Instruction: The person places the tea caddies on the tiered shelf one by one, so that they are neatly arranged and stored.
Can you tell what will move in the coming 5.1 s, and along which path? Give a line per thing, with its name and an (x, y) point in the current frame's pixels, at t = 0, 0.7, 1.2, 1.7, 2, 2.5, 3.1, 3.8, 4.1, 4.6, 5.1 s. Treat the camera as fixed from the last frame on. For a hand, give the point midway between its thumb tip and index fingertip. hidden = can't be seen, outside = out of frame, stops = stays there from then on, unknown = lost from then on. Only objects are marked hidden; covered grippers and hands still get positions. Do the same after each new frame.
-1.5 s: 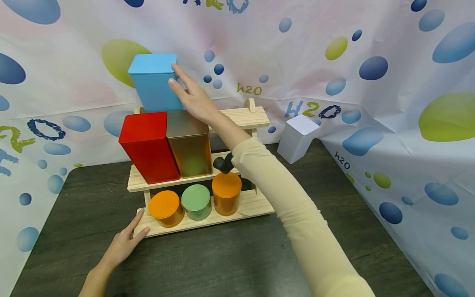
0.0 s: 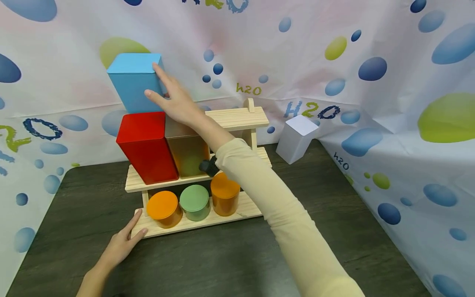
right hand: (148, 77) (148, 77) (158, 79) (183, 80) (204, 85) (228, 91) (258, 105) (293, 116) (304, 124) (304, 136) (304, 140)

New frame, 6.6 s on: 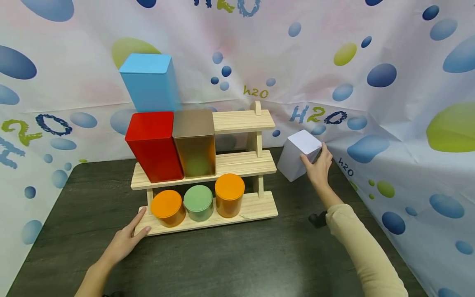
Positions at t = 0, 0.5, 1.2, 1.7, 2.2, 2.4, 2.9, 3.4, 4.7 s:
white rectangular tea tin: (298, 154) (298, 154) (299, 157) (303, 154) (308, 138) (309, 133) (307, 124) (296, 113) (255, 108)
right hand: (312, 149) (313, 148) (313, 150) (320, 145) (329, 128) (331, 123) (330, 113) (321, 101) (276, 91)

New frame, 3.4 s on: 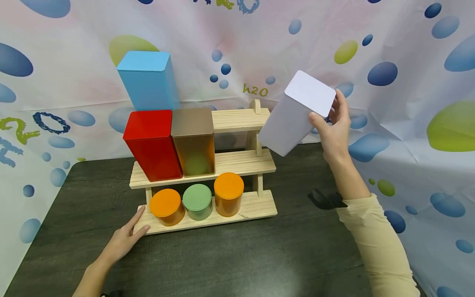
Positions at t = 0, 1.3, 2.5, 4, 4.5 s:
white rectangular tea tin: (296, 112) (255, 106) (239, 96) (226, 91) (218, 89)
right hand: (321, 100) (276, 89) (254, 73) (239, 75) (231, 75)

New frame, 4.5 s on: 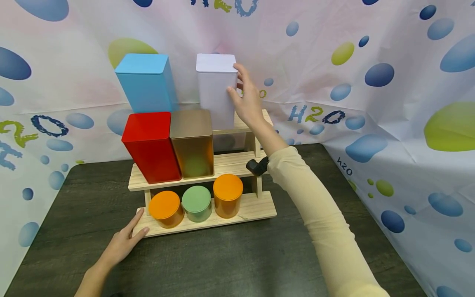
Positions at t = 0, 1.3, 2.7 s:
white rectangular tea tin: (217, 91) (195, 87) (189, 84)
right hand: (229, 76) (207, 75) (211, 79)

